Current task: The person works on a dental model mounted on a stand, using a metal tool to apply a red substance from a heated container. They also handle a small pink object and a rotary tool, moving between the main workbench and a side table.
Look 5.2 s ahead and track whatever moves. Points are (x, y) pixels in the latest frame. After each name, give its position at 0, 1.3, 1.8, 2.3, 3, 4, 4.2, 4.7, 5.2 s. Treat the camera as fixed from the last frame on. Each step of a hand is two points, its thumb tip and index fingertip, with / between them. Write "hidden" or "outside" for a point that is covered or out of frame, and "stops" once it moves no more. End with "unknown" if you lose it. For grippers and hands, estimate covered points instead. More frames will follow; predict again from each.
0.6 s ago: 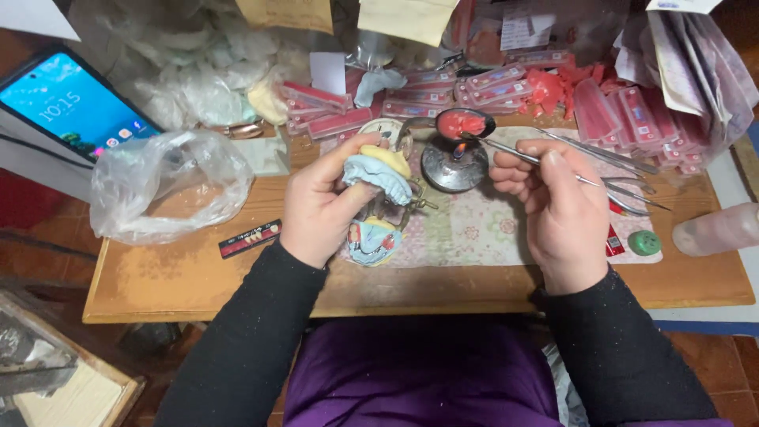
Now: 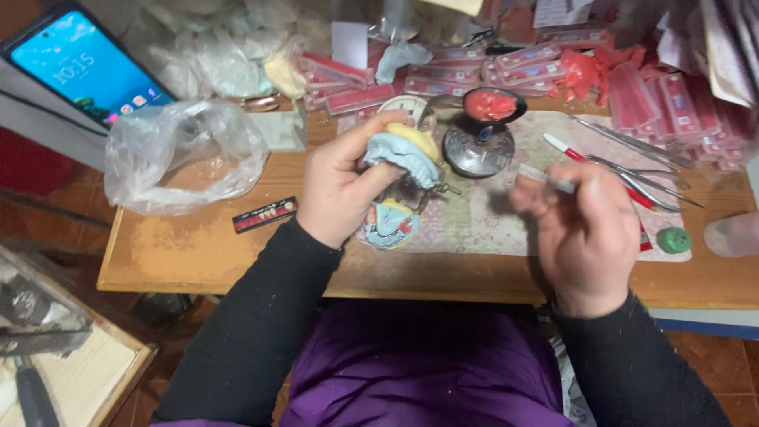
metal wax spatula: (555, 183) (461, 268) (459, 269) (459, 270) (460, 271) (567, 152) (544, 211) (464, 263) (460, 272)
left hand: (399, 166)/(403, 119) (404, 173)/(406, 121) (404, 173)/(406, 121) (403, 175)/(406, 121) (404, 177)/(408, 122) stops
right hand: (575, 179)/(555, 175) (466, 276)/(450, 261) (463, 276)/(447, 260) (463, 279)/(447, 263) (461, 280)/(447, 263) (593, 149)/(559, 143) (574, 203)/(548, 199) (473, 271)/(456, 258) (461, 279)/(447, 264)

